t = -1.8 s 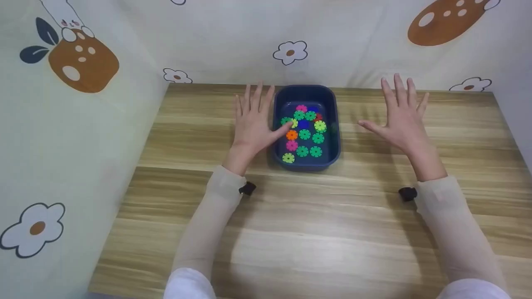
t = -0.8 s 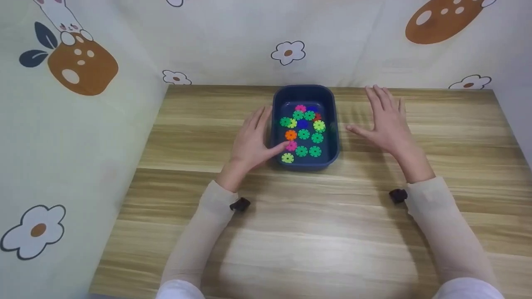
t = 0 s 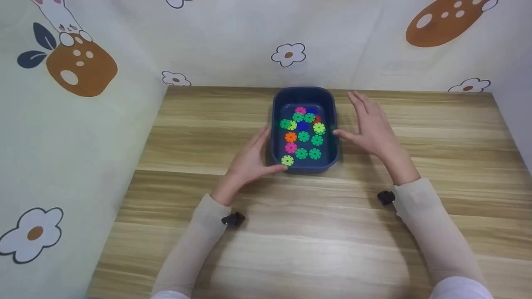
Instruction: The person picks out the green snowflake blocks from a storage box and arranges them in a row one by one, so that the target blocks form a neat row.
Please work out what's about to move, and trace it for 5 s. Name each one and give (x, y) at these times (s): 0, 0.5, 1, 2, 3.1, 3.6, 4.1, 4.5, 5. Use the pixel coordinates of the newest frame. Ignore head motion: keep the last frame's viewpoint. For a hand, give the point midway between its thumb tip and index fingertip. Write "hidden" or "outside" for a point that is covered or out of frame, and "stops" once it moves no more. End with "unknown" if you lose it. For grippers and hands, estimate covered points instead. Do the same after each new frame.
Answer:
green snowflake block: (285, 125) (285, 125) (285, 125) (285, 125) (279, 129) (281, 121) (286, 116) (283, 116) (287, 110)
right hand: (338, 114) (321, 114) (302, 110) (284, 112) (276, 132) (278, 125) (282, 119) (281, 117) (286, 110)

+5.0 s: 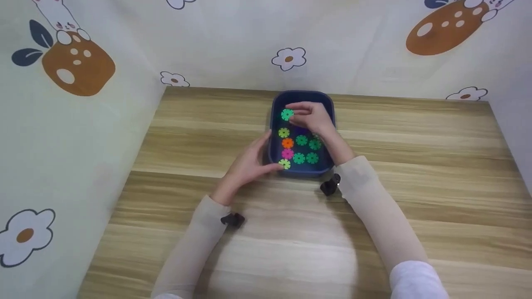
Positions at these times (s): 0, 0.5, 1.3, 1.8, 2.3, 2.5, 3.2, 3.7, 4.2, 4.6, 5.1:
green snowflake block: (287, 115) (302, 107) (331, 98) (339, 100) (346, 104) (347, 106) (350, 115) (350, 120) stops
right hand: (285, 114) (301, 106) (330, 99) (338, 102) (344, 105) (346, 108) (350, 117) (350, 120) (353, 118) stops

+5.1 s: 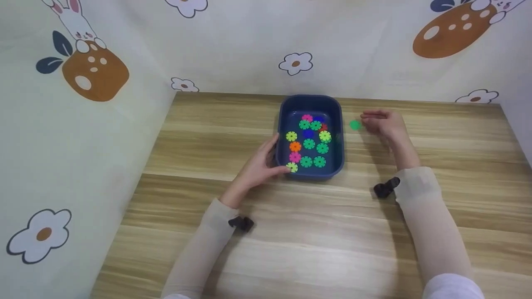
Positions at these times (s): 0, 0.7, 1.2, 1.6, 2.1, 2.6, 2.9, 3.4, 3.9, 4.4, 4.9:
green snowflake block: (307, 162) (307, 162) (307, 162) (307, 162) (307, 162) (307, 162) (307, 162) (307, 162) (298, 162) (292, 165) (290, 162)
right hand: (361, 118) (355, 117) (351, 117) (346, 118) (330, 120) (308, 132) (298, 147) (301, 163) (294, 166) (291, 165) (287, 160)

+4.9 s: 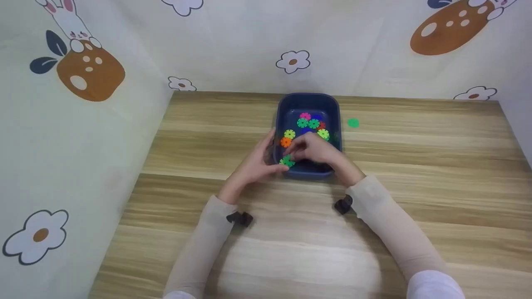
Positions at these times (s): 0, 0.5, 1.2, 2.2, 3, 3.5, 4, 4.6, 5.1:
green snowflake block: (288, 161) (288, 155) (293, 142) (321, 121) (351, 109) (361, 111) (367, 117) (366, 122) (366, 124)
right hand: (285, 159) (285, 153) (293, 139) (322, 117) (353, 109) (362, 112) (368, 117) (368, 122) (369, 123)

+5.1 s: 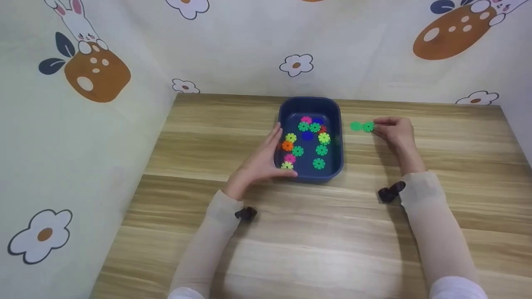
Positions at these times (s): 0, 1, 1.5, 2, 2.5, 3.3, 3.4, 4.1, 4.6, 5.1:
right hand: (371, 126) (366, 120) (355, 118) (336, 118) (313, 124) (294, 136) (293, 138) (294, 151) (292, 153) (290, 148)

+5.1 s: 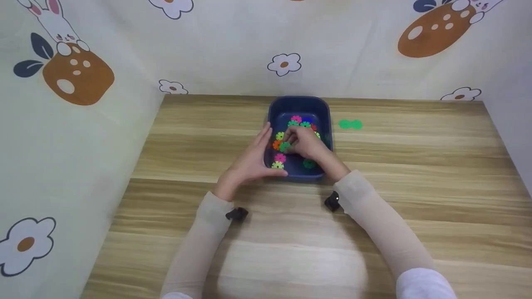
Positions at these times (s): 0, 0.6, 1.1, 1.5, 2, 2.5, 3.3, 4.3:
green snowflake block: (284, 147) (280, 147) (280, 142) (286, 134) (302, 119) (320, 110) (346, 107) (366, 116)
right hand: (280, 148) (278, 146) (279, 141) (285, 133) (300, 119) (319, 110) (345, 108) (367, 116)

